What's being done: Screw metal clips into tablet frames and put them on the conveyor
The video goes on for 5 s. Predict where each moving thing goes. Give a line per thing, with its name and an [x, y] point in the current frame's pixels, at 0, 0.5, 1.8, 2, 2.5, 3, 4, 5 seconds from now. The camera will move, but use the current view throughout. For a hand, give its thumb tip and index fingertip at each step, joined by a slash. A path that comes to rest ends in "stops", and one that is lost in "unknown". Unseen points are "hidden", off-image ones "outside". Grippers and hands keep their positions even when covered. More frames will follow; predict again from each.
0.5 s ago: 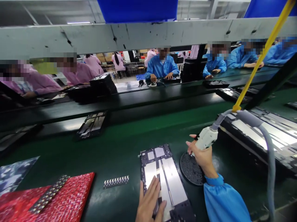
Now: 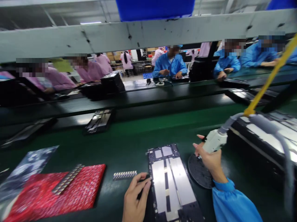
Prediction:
white electric screwdriver: [214, 142] hidden [164, 150] [162, 151] [165, 152] [181, 148] [211, 141] [179, 146]
short strip of metal clips: [125, 175] [125, 175] [125, 175] [125, 175] [125, 175] [128, 176] [133, 175] hidden
left hand: [150, 184]/[153, 181] [152, 173]/[152, 175] [154, 170]/[156, 169] [153, 170]/[155, 170] [154, 171]/[155, 170] [121, 181]/[119, 178] [127, 178]/[126, 173] [132, 161]/[136, 159]

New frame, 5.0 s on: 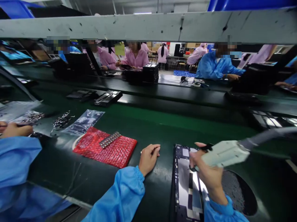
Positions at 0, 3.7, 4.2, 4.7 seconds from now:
white electric screwdriver: [224, 154] hidden [278, 182] [294, 186]
black tablet frame with silver panels: hidden [228, 118] [214, 145] [191, 189]
left hand: [159, 147]/[161, 146] [208, 123]/[215, 119] unknown

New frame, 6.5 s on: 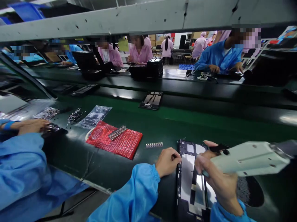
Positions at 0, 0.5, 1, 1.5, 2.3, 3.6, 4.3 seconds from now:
white electric screwdriver: [248, 160] [202, 143] [199, 151] [222, 155] [263, 163] [204, 138] [203, 140]
left hand: [181, 160]/[181, 161] [181, 160]/[180, 157] [180, 160]/[180, 158] [149, 147]/[151, 143] [165, 156]/[167, 154] [175, 156]/[178, 156] [173, 152]/[177, 153]
right hand: [199, 154]/[204, 146] [178, 144]/[183, 138] [175, 150]/[179, 148] unknown

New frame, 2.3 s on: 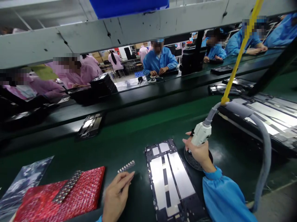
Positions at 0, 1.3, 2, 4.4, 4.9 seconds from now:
white electric screwdriver: [201, 134] [153, 141] [155, 142] [190, 133] [194, 128]
black tablet frame with silver panels: hidden hidden hidden [192, 99] [181, 107]
left hand: [132, 178]/[136, 173] [146, 169]/[150, 167] [143, 166]/[148, 164] [190, 103]/[189, 101] unknown
right hand: [184, 139]/[187, 135] [136, 154]/[140, 144] [139, 154]/[143, 145] [194, 140]/[192, 124] [196, 132]/[193, 122]

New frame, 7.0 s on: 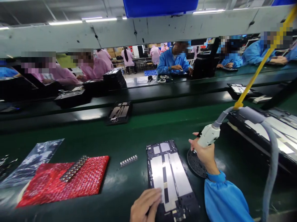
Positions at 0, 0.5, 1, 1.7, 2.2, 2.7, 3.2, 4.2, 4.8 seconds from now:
white electric screwdriver: [208, 136] [200, 143] [161, 146] [158, 152] [199, 142] [212, 137] [211, 138] [162, 140] [160, 143]
left hand: [156, 200]/[162, 193] [153, 169]/[153, 171] [153, 167]/[153, 165] unknown
right hand: [191, 139]/[195, 136] [171, 150]/[177, 140] [142, 155]/[146, 145] [141, 159]/[144, 159] [172, 146]/[177, 141] [191, 139]/[196, 136] [190, 140]/[195, 137] [145, 148]/[151, 142] [144, 150]/[148, 144]

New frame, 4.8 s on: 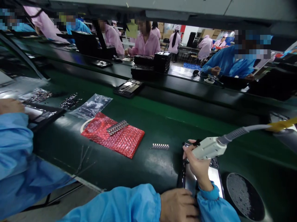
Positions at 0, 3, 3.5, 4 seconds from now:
white electric screwdriver: [209, 149] hidden hidden [262, 169]
black tablet frame with silver panels: hidden [274, 124] [257, 121] [228, 120]
left hand: outside/[195, 219] [276, 140]/[267, 135] [247, 138]/[257, 127] [212, 123]/[224, 120]

